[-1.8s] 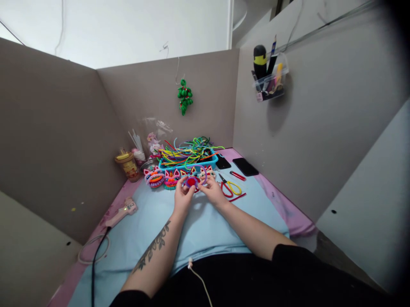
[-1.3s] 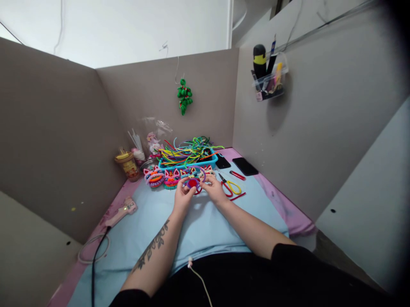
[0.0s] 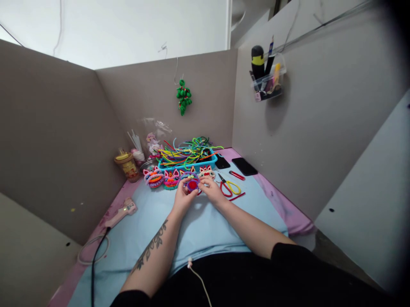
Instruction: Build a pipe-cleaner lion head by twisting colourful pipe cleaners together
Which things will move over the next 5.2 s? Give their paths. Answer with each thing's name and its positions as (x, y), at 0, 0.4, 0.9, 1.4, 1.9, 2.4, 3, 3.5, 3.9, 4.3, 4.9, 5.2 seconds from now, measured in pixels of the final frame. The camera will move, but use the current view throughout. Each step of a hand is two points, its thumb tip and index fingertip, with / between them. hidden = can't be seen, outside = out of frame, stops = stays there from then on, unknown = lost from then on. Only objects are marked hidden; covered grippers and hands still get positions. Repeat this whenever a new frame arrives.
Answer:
red and purple pipe-cleaner lion head frame: (193, 185) (198, 182) (195, 183) (194, 184) (194, 184) (194, 183) (195, 184) (194, 185) (198, 193) (190, 184) stops
left hand: (199, 189)/(191, 180) (196, 188)/(189, 180) (199, 189)/(197, 181) (197, 189)/(196, 183) (195, 187)/(194, 182) (193, 185)/(192, 181) (197, 188)/(196, 183) (194, 186)/(192, 182) (198, 191)/(197, 187) (191, 185)/(189, 181) stops
right hand: (199, 184)/(199, 187) (202, 180)/(202, 184) (200, 182)/(201, 186) (199, 183)/(200, 183) (200, 183)/(201, 183) (199, 184)/(200, 185) (201, 182)/(202, 183) (208, 177)/(208, 171) (211, 177)/(207, 175) (207, 179)/(206, 179) (199, 187)/(200, 187) (199, 188)/(197, 187)

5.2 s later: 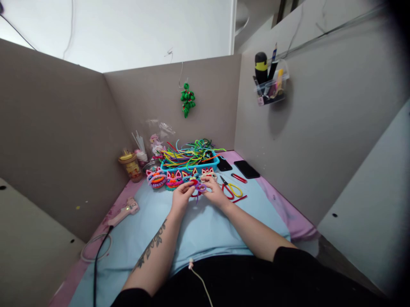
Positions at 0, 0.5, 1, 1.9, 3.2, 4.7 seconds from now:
right hand: (201, 189)/(199, 188) (206, 185)/(201, 180) (201, 188)/(199, 186) (194, 199)/(190, 198) (203, 186)/(200, 187) (204, 186)/(201, 184)

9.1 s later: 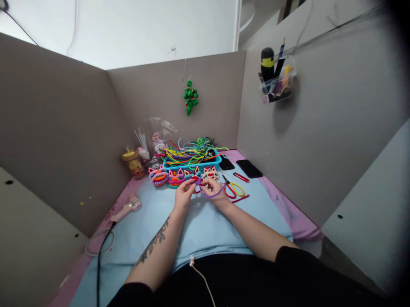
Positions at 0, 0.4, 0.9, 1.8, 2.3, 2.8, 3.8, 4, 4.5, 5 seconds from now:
red and purple pipe-cleaner lion head frame: (197, 182) (198, 182) (199, 186) (197, 184) (199, 188) (201, 192) (196, 185) (197, 185) (200, 185) (201, 186)
left hand: (197, 185)/(195, 180) (197, 184)/(191, 176) (199, 186)/(196, 178) (199, 186)/(196, 181) (203, 191)/(197, 182) (206, 196)/(202, 184) (192, 182)/(194, 184) (195, 185)/(196, 185) (197, 187)/(196, 186) (201, 190)/(200, 186)

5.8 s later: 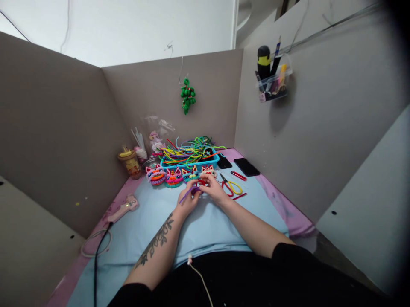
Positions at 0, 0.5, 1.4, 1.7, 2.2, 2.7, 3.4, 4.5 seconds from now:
left hand: (200, 192)/(199, 182) (201, 193)/(199, 182) (201, 192)/(196, 182) (201, 193)/(197, 183) (200, 193)/(197, 183) (201, 193)/(198, 183) (196, 186)/(189, 178) (195, 187)/(190, 176)
right hand: (200, 187)/(201, 178) (201, 189)/(201, 180) (202, 190)/(202, 189) (202, 190)/(201, 190) (202, 189)/(201, 190) (204, 189)/(202, 188) (205, 179)/(199, 183) (204, 180)/(203, 181)

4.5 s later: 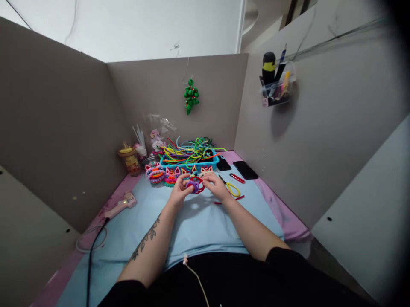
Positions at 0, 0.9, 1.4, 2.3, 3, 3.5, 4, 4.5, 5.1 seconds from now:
left hand: (194, 186)/(190, 176) (199, 190)/(194, 180) (201, 193)/(196, 183) (198, 187)/(194, 182) (198, 189)/(193, 179) (188, 180)/(182, 175) (192, 184)/(189, 177) (194, 185)/(190, 178) (196, 187)/(190, 177)
right hand: (203, 181)/(202, 182) (200, 185)/(198, 185) stops

